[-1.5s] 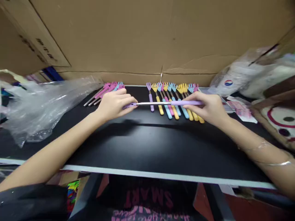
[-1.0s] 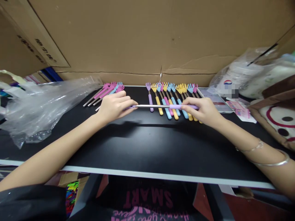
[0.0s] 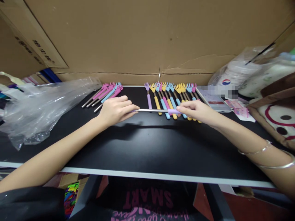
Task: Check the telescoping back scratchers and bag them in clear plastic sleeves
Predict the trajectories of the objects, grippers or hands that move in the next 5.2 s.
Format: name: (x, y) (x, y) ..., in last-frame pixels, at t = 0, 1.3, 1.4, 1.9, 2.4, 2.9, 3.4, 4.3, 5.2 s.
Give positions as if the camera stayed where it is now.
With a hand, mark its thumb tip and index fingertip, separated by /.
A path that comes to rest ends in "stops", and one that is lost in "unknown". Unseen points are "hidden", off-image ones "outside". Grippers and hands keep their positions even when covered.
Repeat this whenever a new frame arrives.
left hand: (138, 110)/(136, 108) (137, 110)/(139, 108) (137, 110)/(139, 108) (138, 109)/(142, 107) (137, 107)/(139, 104) (136, 107)/(138, 105) (137, 108)/(140, 106) (139, 111)/(142, 107) (141, 112)/(143, 109)
right hand: (174, 108)/(179, 117) (175, 105)/(180, 108) (174, 108)/(178, 109) (176, 107)/(180, 108) (175, 104)/(180, 107) (174, 110)/(179, 110) (174, 111)/(180, 113) (172, 112)/(175, 113) (171, 112)/(176, 115)

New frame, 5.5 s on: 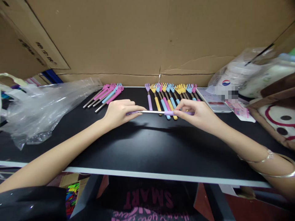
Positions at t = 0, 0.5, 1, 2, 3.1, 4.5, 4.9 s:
purple telescoping back scratcher: (158, 112) (160, 104) (159, 106) (160, 105) (160, 110) (158, 105) (157, 103)
left hand: (142, 112)/(144, 110) (138, 104)/(139, 99) (137, 103)/(136, 105) (138, 104)/(136, 104) (139, 107)/(138, 106) (136, 103)/(133, 103) (136, 102)/(131, 101)
right hand: (172, 112)/(178, 116) (177, 110)/(180, 108) (176, 109)/(178, 108) (178, 107)/(177, 107) (174, 111)/(177, 120) (180, 103)/(187, 108) (181, 103)/(184, 105)

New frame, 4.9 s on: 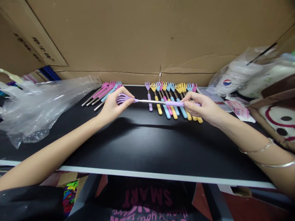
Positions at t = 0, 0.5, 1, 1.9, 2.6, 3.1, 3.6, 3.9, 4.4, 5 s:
left hand: (136, 100)/(131, 100) (137, 102)/(132, 102) (137, 102)/(133, 102) (137, 104)/(133, 103) (138, 102)/(133, 103) (138, 102)/(134, 101) (139, 103)/(135, 103) (139, 100)/(135, 100) (139, 102)/(135, 101) (140, 105)/(137, 104)
right hand: (182, 102)/(185, 105) (179, 108)/(181, 106) (178, 107)/(183, 106) (177, 107)/(181, 110) (177, 109)/(181, 108) (175, 109)/(177, 111) (176, 108)/(178, 115) (177, 106)/(180, 109) (178, 107)/(180, 103) (176, 109)/(176, 109)

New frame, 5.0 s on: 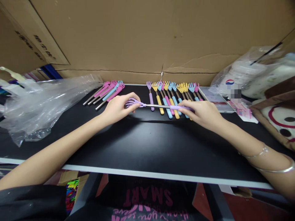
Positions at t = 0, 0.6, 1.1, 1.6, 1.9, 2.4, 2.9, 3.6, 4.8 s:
purple telescoping back scratcher: (163, 107) (163, 117) (162, 122) stops
left hand: (142, 105)/(139, 104) (144, 116)/(140, 116) (140, 119)/(140, 119) (139, 118)/(139, 118) (140, 117)/(140, 117) (144, 120)/(144, 118) stops
right hand: (178, 109)/(178, 109) (180, 122)/(180, 118) (178, 125)/(178, 123) (177, 124)/(177, 123) (177, 124)/(177, 122) (176, 123)/(177, 121) (177, 123)/(177, 121) (179, 125)/(176, 120) (179, 124)/(179, 122)

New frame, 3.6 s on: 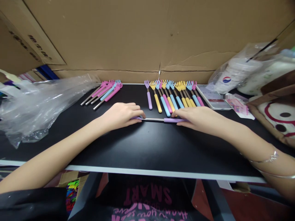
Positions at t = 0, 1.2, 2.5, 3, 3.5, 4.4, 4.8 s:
right hand: (177, 122)/(174, 118) (177, 122)/(177, 120) (177, 122)/(177, 120) (177, 121)/(177, 120) (176, 120)/(177, 119) (177, 119)/(181, 117) (178, 119)/(181, 118)

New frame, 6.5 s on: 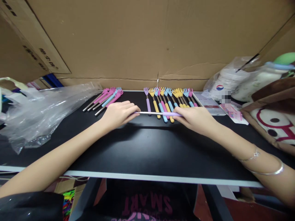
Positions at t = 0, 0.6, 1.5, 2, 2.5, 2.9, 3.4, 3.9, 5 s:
purple telescoping back scratcher: (154, 114) (162, 107) (160, 115) (163, 108) (158, 100) (159, 115) (158, 119) stops
left hand: (139, 113)/(136, 113) (131, 107)/(129, 107) (144, 116)/(141, 114) (131, 110)/(129, 108) (128, 102)/(125, 101) (144, 116)/(142, 115) (143, 121)/(144, 117) (143, 120)/(145, 117) (146, 120)/(148, 116)
right hand: (172, 116)/(177, 117) (190, 109)/(195, 115) (173, 117)/(175, 118) (189, 110)/(188, 110) (187, 101)/(188, 102) (169, 118)/(172, 117) (171, 121)/(168, 120) (171, 121)/(167, 118) (168, 121)/(162, 116)

